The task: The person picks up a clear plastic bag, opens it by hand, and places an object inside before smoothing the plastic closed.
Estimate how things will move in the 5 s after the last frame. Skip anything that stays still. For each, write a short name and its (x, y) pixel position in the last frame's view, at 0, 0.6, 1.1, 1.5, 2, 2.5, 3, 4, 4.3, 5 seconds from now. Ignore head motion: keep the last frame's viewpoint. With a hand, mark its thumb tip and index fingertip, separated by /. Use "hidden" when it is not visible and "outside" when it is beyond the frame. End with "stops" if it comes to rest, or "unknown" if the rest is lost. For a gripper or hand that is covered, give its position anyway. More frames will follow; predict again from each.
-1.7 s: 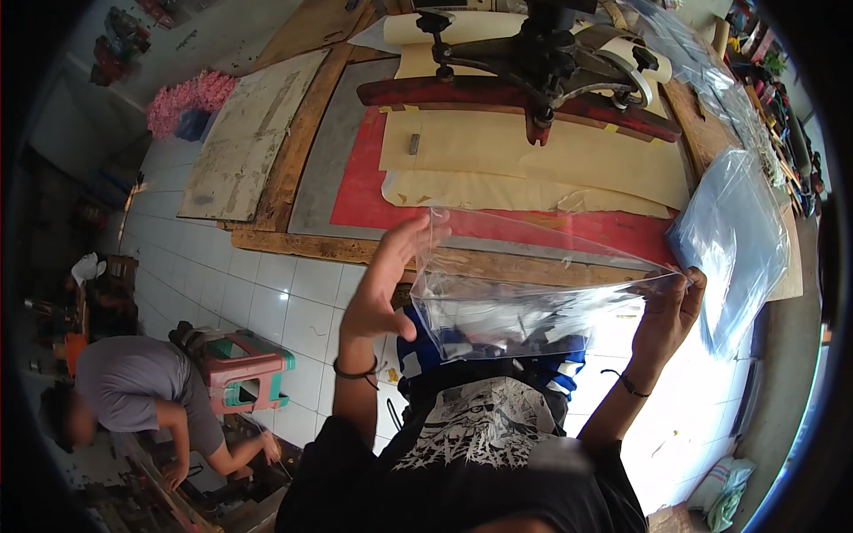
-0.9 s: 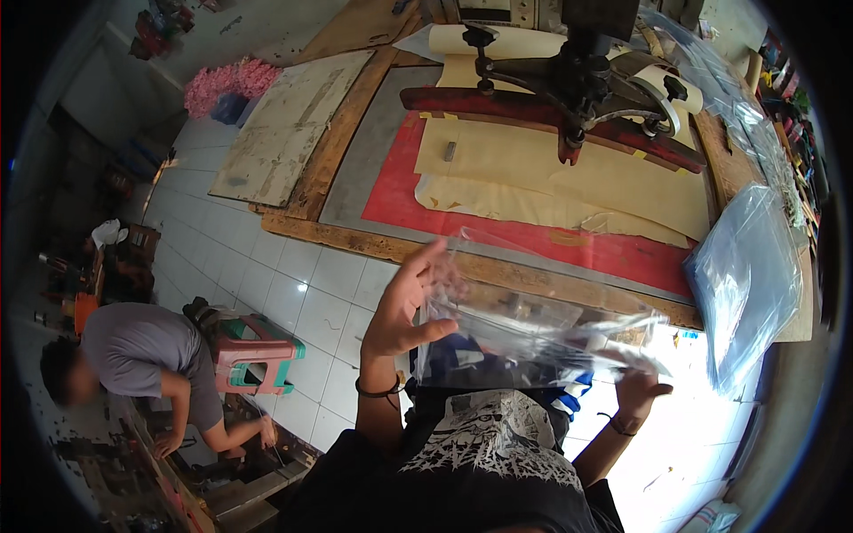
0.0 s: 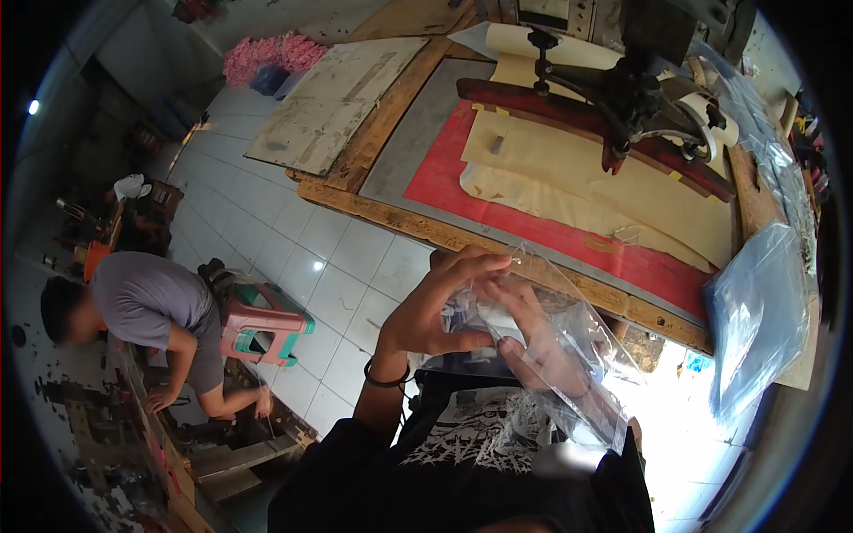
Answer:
clear plastic bag: (546, 340) (540, 320) (540, 321) (537, 335) (539, 321) (568, 287) (555, 295) (520, 252) (545, 257) (543, 284)
left hand: (486, 346)/(501, 260) (486, 349)/(518, 280) (482, 350)/(510, 299) (482, 356)/(508, 319) (503, 323)/(508, 300) (519, 297)/(545, 239) (523, 283)/(531, 242) (449, 178)/(455, 173) (440, 184)/(449, 177) (443, 213)/(438, 204)
right hand: (494, 346)/(480, 290) (490, 329)/(464, 298) (497, 326)/(461, 306) unknown

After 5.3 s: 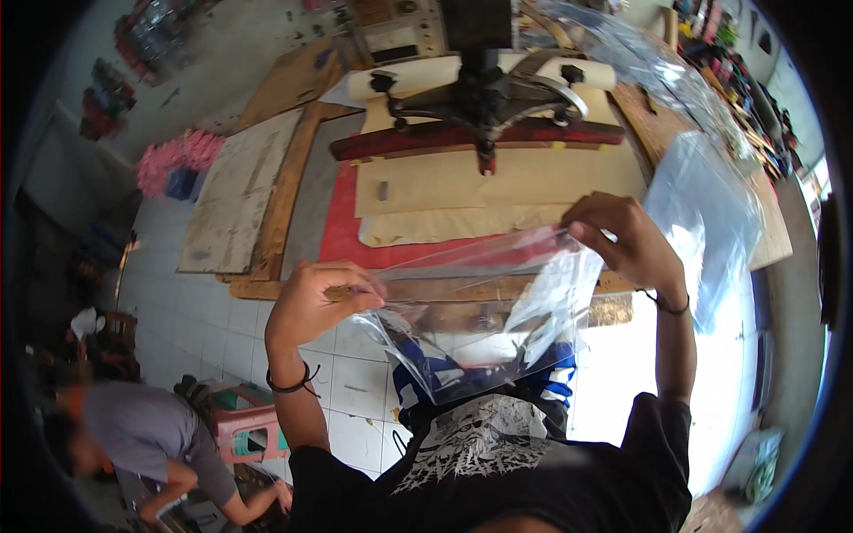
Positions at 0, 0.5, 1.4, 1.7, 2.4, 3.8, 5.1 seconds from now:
clear plastic bag: (480, 309) (485, 291) (475, 295) (472, 304) (488, 288) (487, 292) (496, 290)
left hand: (374, 300)/(370, 290) (385, 260)/(385, 252) (475, 261)/(469, 256) (489, 277)/(481, 260) (399, 257)/(396, 243) (440, 257)/(439, 238) (393, 234)/(408, 228)
right hand: (571, 235)/(569, 233) (581, 256)/(584, 244) (538, 259)/(547, 244) (508, 278)/(509, 261) (575, 246)/(575, 233) (507, 244)/(510, 238) (646, 316)/(614, 319)

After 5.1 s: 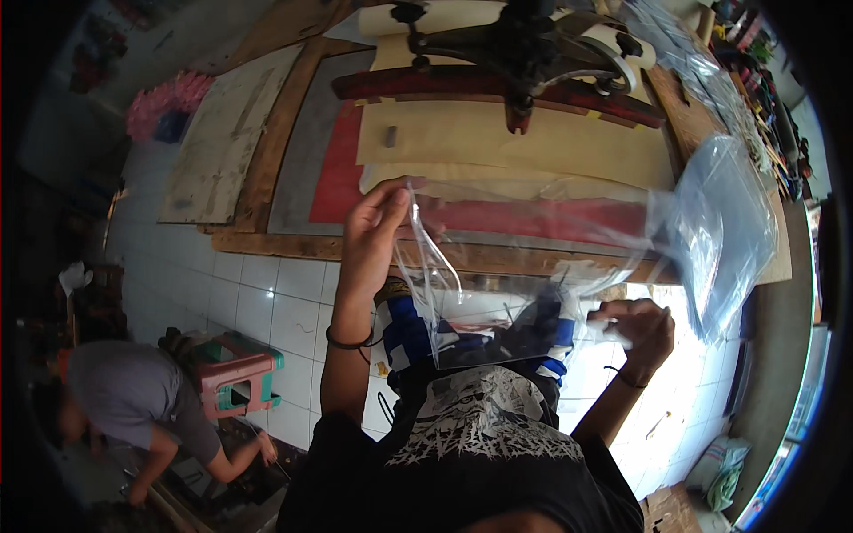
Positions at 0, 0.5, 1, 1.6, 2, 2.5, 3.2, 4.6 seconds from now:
clear plastic bag: (513, 264) (522, 294) (530, 282) (539, 299) (540, 292) (541, 285) (534, 282) (527, 286)
left hand: (401, 191)/(418, 184) (517, 250)/(507, 194) (456, 489)/(455, 457) (541, 286)/(552, 206) (542, 296)/(552, 254) (499, 238)/(505, 237) (473, 249)/(492, 215) (486, 270)/(476, 262)
right hand: (662, 314)/(630, 312) (528, 285)/(513, 222) (605, 252)/(516, 198) (578, 276)/(503, 229) (526, 275)/(493, 264) (530, 290)/(506, 255) (508, 263)/(507, 238) (527, 257)/(524, 246)

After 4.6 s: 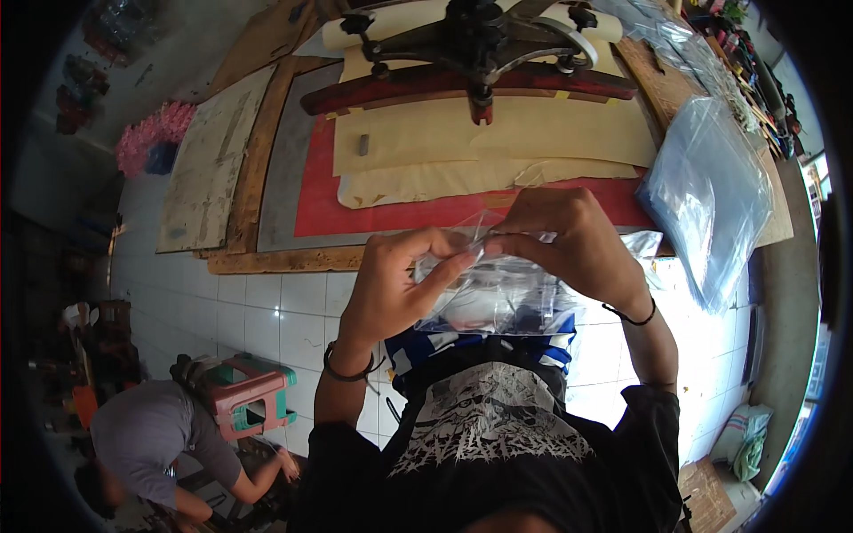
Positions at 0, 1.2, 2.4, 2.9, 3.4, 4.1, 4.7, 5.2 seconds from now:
clear plastic bag: (507, 277) (504, 278) (506, 293) (493, 272) (484, 274) (474, 255) stops
left hand: (464, 265)/(454, 259) (465, 260)/(442, 259) (484, 230)/(477, 212) (400, 177)/(399, 187) (470, 229)/(471, 185) (403, 223)/(393, 180) (463, 214)/(427, 158) (393, 216)/(374, 177)
right hand: (502, 248)/(498, 237) (505, 254)/(514, 245) (515, 262)/(534, 243) (567, 209)/(591, 205) (548, 193)/(565, 187) (539, 222)/(547, 172) (552, 221)/(567, 171) (552, 219)/(566, 172)

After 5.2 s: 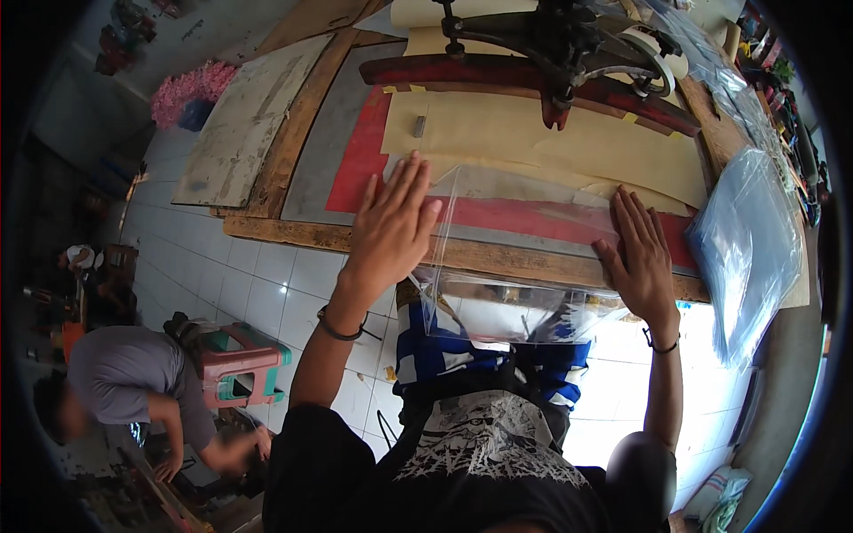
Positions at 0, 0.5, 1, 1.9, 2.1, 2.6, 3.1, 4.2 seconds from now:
clear plastic bag: (520, 260) (526, 249) (540, 272) (536, 320) (556, 332) (561, 385) (566, 401) (548, 391)
left hand: (441, 207)/(426, 162) (439, 202)/(437, 198) (429, 215)/(468, 206) (420, 249)/(461, 240) (465, 274)/(502, 259) (525, 371)/(552, 316) (531, 388)/(564, 343) (518, 341)/(537, 331)
right hand: (602, 242)/(623, 197) (621, 237)/(637, 204) (629, 309)/(664, 292) (624, 388)/(620, 360) (570, 395)/(560, 338) (501, 387)/(497, 321) (501, 394)/(503, 343) (495, 369)/(482, 320)

